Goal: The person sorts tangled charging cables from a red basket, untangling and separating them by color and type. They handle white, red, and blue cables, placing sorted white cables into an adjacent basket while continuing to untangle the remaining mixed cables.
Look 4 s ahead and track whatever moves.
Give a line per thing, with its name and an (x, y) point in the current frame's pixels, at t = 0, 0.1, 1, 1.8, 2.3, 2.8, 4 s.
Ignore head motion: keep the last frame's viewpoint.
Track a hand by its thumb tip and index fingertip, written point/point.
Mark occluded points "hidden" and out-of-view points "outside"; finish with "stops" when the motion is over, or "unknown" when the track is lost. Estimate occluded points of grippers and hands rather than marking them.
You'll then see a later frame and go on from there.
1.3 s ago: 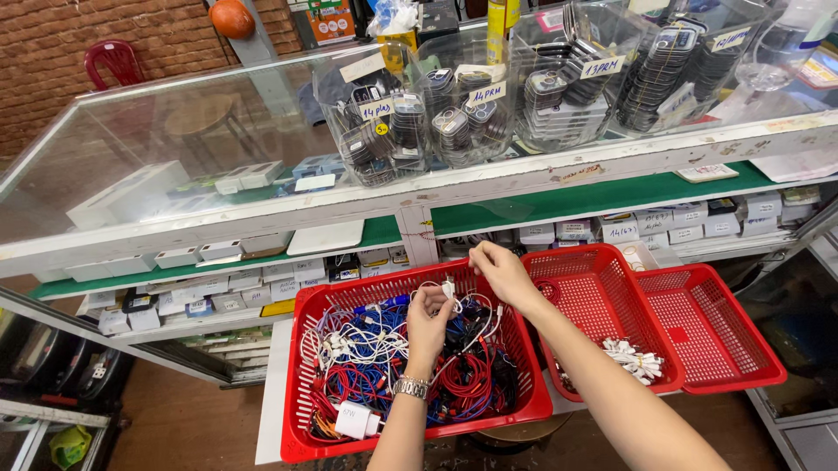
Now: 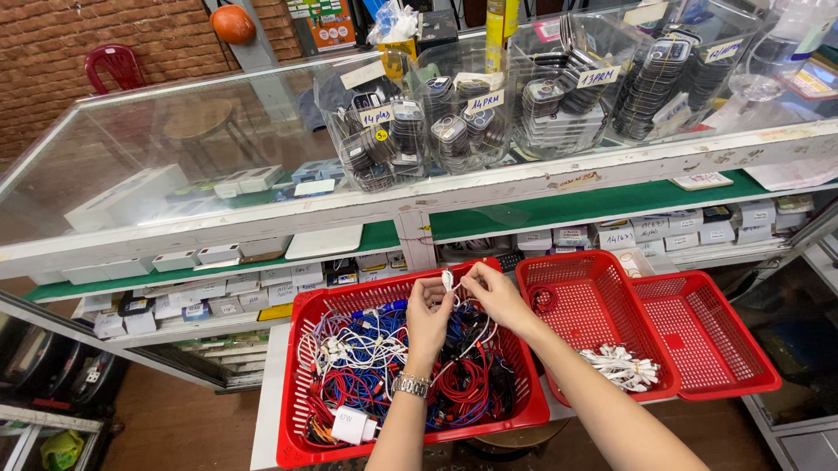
left hand: (454, 293)/(446, 284) (453, 291)/(445, 282) (451, 291)/(444, 284) (456, 288)/(448, 280) (457, 286)/(447, 281) (449, 286)/(444, 281) (376, 310)/(382, 306)
right hand: (464, 281)/(468, 288) (466, 281)/(466, 286) (469, 301)/(476, 301) (468, 284)/(470, 281) (463, 289)/(463, 279) (462, 301)/(468, 305) (488, 269)/(478, 272)

